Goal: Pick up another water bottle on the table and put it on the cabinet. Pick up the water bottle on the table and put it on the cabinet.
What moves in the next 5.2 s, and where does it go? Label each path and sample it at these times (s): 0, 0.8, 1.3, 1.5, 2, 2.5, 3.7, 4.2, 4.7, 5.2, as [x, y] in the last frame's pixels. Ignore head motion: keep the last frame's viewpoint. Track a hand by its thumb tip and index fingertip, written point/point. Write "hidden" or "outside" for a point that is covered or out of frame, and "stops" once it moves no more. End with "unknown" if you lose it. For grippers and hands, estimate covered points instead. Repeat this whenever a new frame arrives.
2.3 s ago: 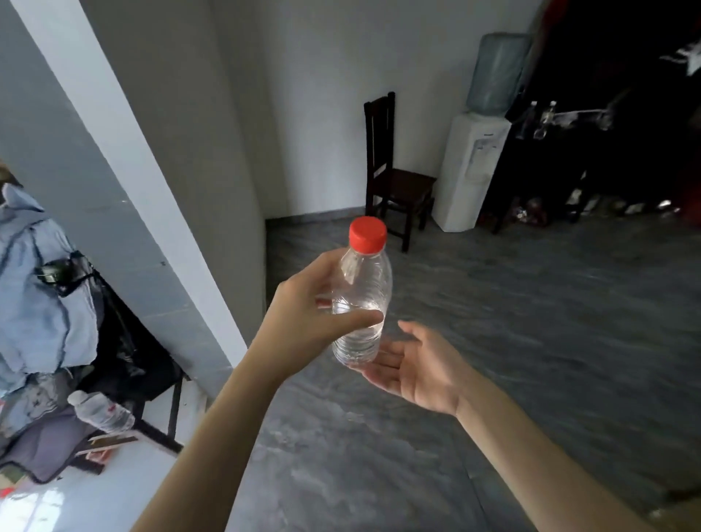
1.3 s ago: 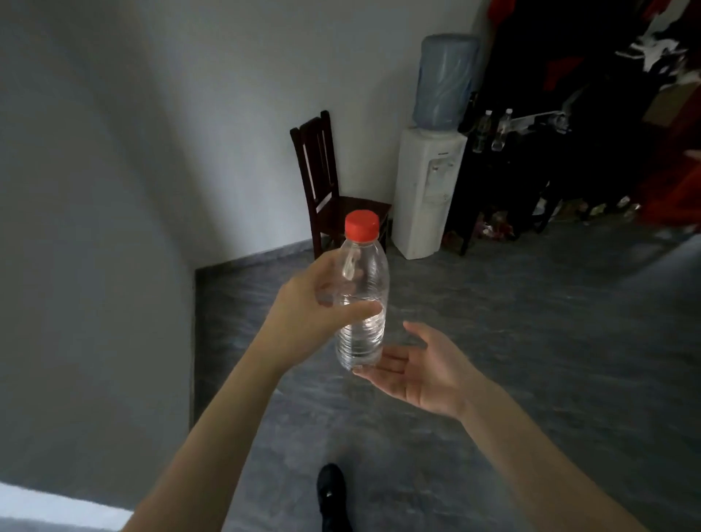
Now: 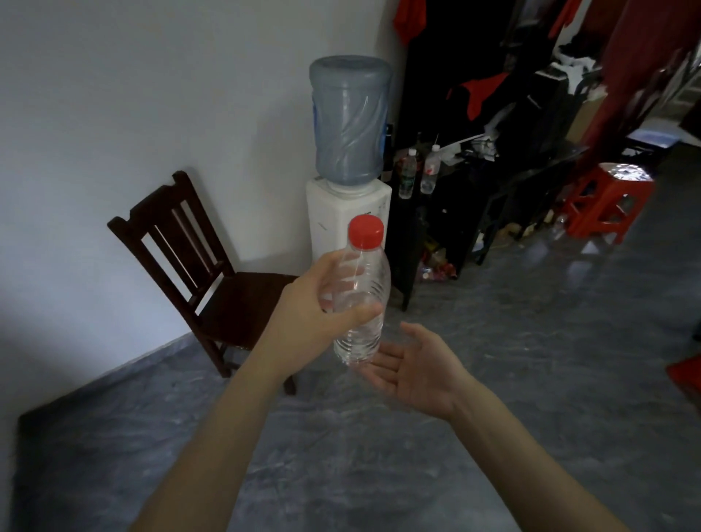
clear water bottle with red cap: [360, 292] [371, 169] [400, 152] [417, 148] [443, 156] [450, 175] [453, 179] [453, 179] [453, 179] hidden
left hand: [382, 308]/[364, 253] [379, 163]/[375, 137] [405, 147]/[405, 126] [424, 141]/[423, 123] [448, 148]/[451, 133] [453, 171]/[454, 160] [443, 153]/[440, 143] [439, 138]/[439, 121] [382, 157]/[374, 144] [286, 176]/[261, 165]
right hand: [395, 326]/[361, 349] [386, 194]/[368, 213] [413, 174]/[396, 188] [427, 168]/[412, 178] [449, 174]/[436, 179] [456, 188]/[448, 190] [465, 165]/[469, 167] [449, 139]/[453, 129] [394, 155]/[394, 144] [303, 171]/[285, 161]

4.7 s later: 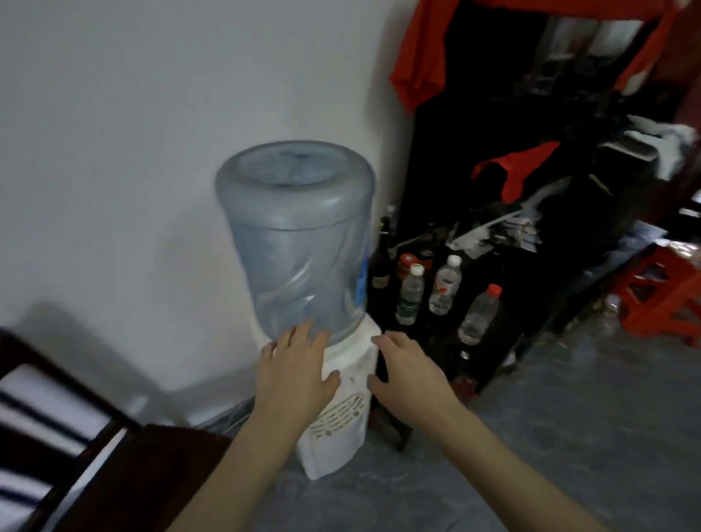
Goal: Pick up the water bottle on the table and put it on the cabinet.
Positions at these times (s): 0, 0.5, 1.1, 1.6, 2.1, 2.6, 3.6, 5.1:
left hand: [340, 375]/[329, 332] outside unknown
right hand: [367, 370]/[372, 331] [109, 484]/[82, 439] unknown

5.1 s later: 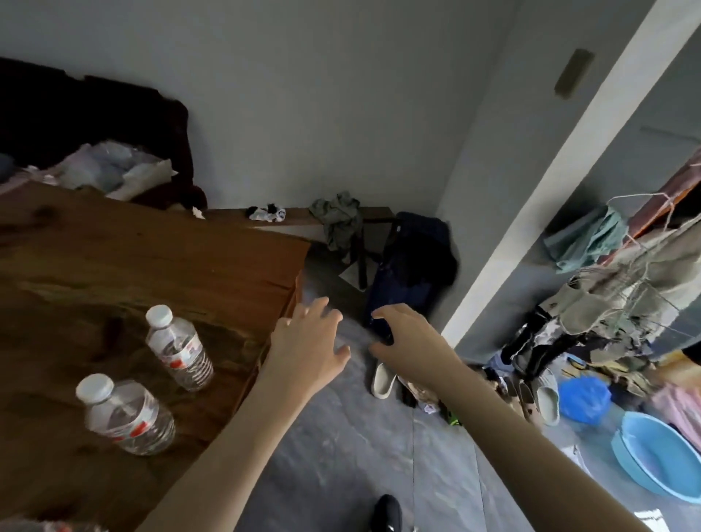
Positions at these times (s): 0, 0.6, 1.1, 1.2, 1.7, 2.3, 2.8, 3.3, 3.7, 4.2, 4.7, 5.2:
white-capped water bottle with red label: [181, 350] [181, 350] [181, 350] [181, 350] [181, 350] [180, 298] [237, 235] [306, 219] [389, 241] [527, 319] outside hidden
left hand: [354, 341]/[342, 308] [322, 297]/[302, 288] [236, 314]/[207, 305] [220, 310]/[194, 302] [205, 323]/[129, 320] [202, 288]/[144, 283] [259, 236]/[218, 212] [332, 203]/[308, 180] [403, 232]/[398, 198] [545, 322]/[559, 280] outside unknown
right hand: [372, 342]/[372, 310] [325, 287]/[317, 278] [246, 323]/[226, 312] [241, 327]/[221, 317] [228, 348]/[210, 338] [229, 324]/[227, 334] [265, 267]/[255, 288] [334, 238]/[315, 258] [406, 269]/[383, 277] [535, 357]/[497, 352] outside unknown

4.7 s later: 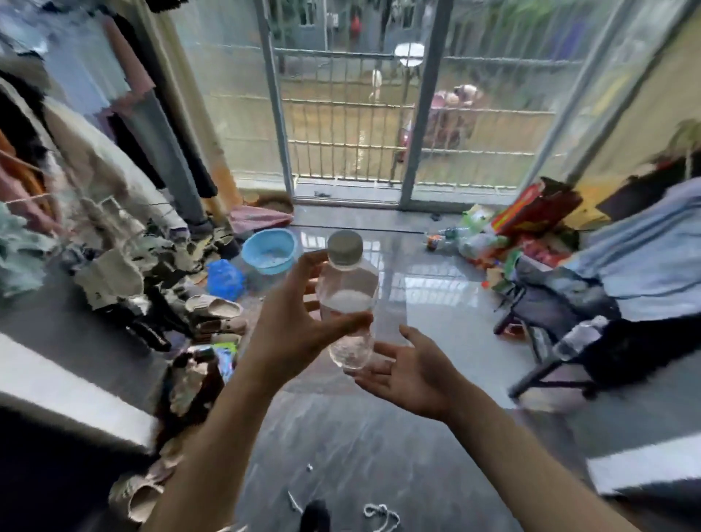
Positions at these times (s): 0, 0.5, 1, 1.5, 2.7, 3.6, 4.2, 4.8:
white-capped water bottle with red label: [348, 301] [596, 295] outside hidden hidden hidden hidden hidden
left hand: [372, 324]/[339, 262] [640, 319]/[652, 242] outside unknown
right hand: [394, 326]/[363, 349] [610, 353]/[549, 348] outside unknown

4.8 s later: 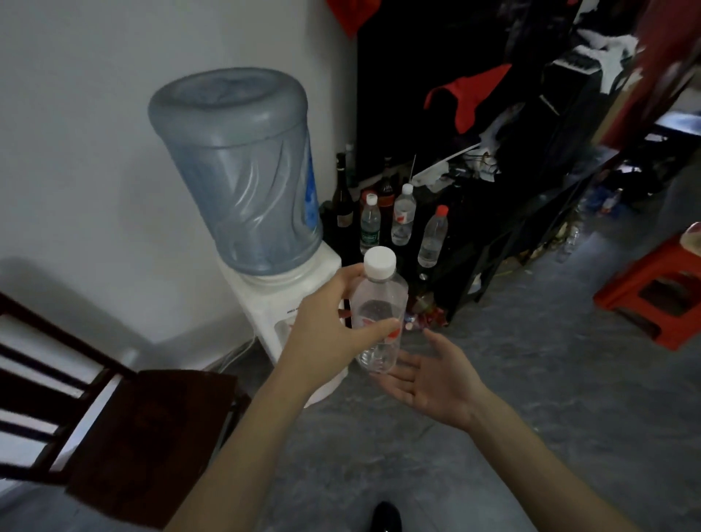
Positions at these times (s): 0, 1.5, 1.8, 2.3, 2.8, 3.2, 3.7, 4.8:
white-capped water bottle with red label: [378, 312] [400, 241] [406, 233] [409, 231] [408, 236] [408, 236] [408, 236] hidden
left hand: [396, 322]/[371, 266] [407, 233]/[402, 211] [409, 243]/[405, 221] [409, 243]/[404, 215] [394, 223]/[384, 197] [380, 234]/[363, 200] [316, 276]/[288, 242] unknown
right hand: [420, 331]/[383, 356] [418, 253]/[401, 267] [423, 257]/[411, 272] [420, 253]/[417, 265] [416, 228]/[412, 214] [402, 225]/[400, 194] [349, 251]/[339, 212] unknown

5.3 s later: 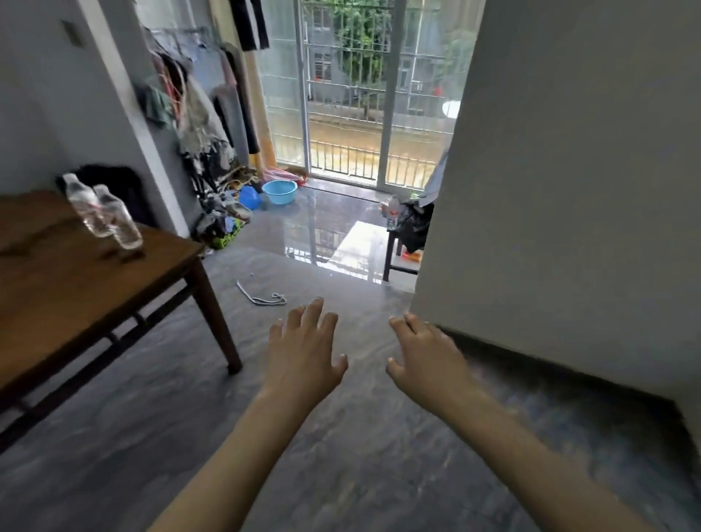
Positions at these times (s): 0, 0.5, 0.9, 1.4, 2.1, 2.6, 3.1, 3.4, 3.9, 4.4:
left hand: [349, 352]/[334, 312] [267, 304]/[237, 279] [234, 286]/[200, 273] [184, 225]/[157, 210] [186, 187]/[166, 177] [188, 159]/[170, 155] [152, 154]/[133, 154] [137, 152]/[118, 155] [115, 161]/[98, 166] [95, 168]/[85, 173]
right hand: [385, 359]/[390, 315] [297, 294]/[287, 264] [263, 275]/[249, 251] [210, 222]/[197, 206] [203, 183]/[193, 172] [205, 158]/[195, 152] [161, 145]/[149, 141] [140, 143]/[128, 141] [105, 155]/[94, 159] [97, 178]/[80, 185]

